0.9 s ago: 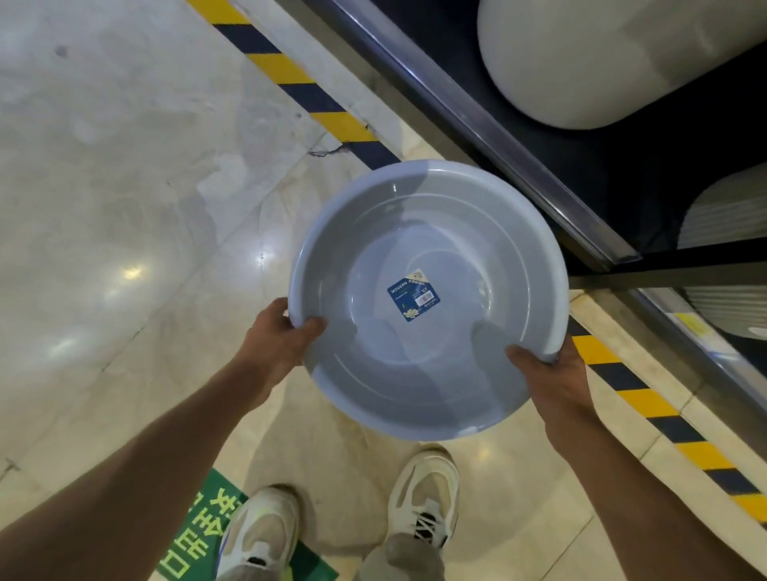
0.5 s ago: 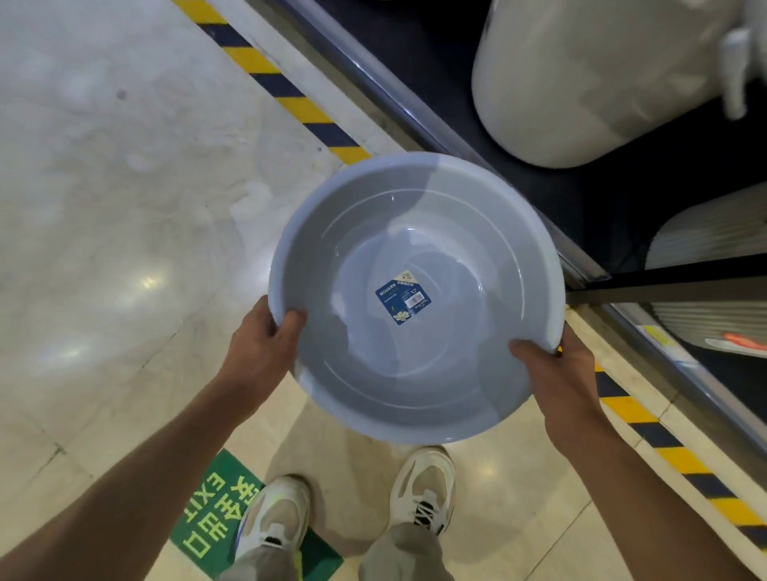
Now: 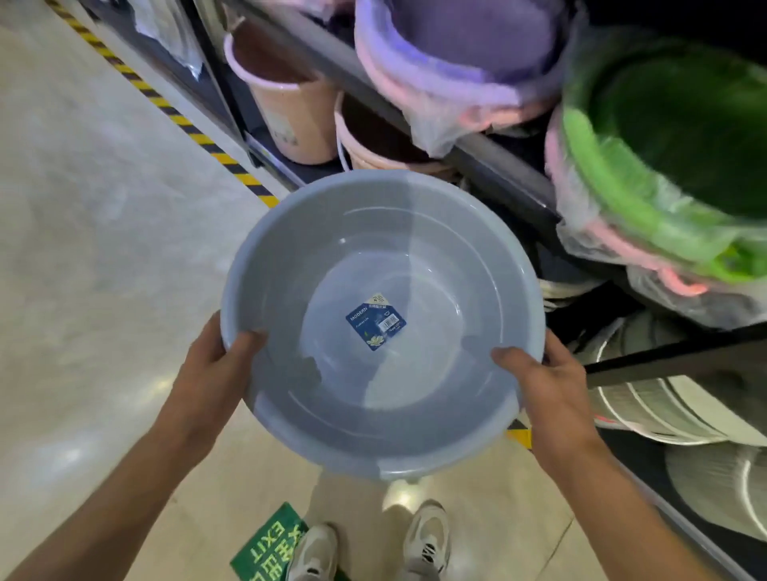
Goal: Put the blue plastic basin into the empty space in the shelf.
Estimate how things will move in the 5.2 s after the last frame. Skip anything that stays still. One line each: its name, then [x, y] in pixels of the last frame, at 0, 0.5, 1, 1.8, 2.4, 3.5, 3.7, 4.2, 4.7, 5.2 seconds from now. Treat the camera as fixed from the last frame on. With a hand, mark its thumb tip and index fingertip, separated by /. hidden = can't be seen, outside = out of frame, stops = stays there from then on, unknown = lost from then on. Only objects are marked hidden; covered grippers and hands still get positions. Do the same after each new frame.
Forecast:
stack of plastic basins, blue with pink beneath: [383, 323] hidden hidden hidden hidden outside outside outside outside outside

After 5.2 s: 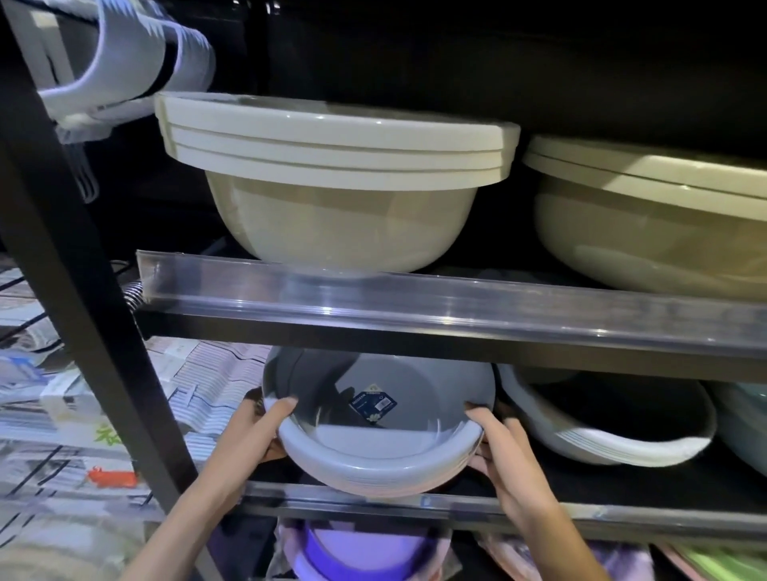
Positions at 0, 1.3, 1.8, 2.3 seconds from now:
stack of plastic basins, blue with pink beneath: [378, 417] [381, 393] [377, 394] [378, 387]
left hand: [294, 401]/[284, 411] [304, 374]/[298, 383] [312, 402]/[290, 427] [337, 426]/[283, 441]
right hand: [465, 414]/[469, 418] [463, 383]/[462, 381] [444, 417]/[457, 430] [427, 428]/[470, 450]

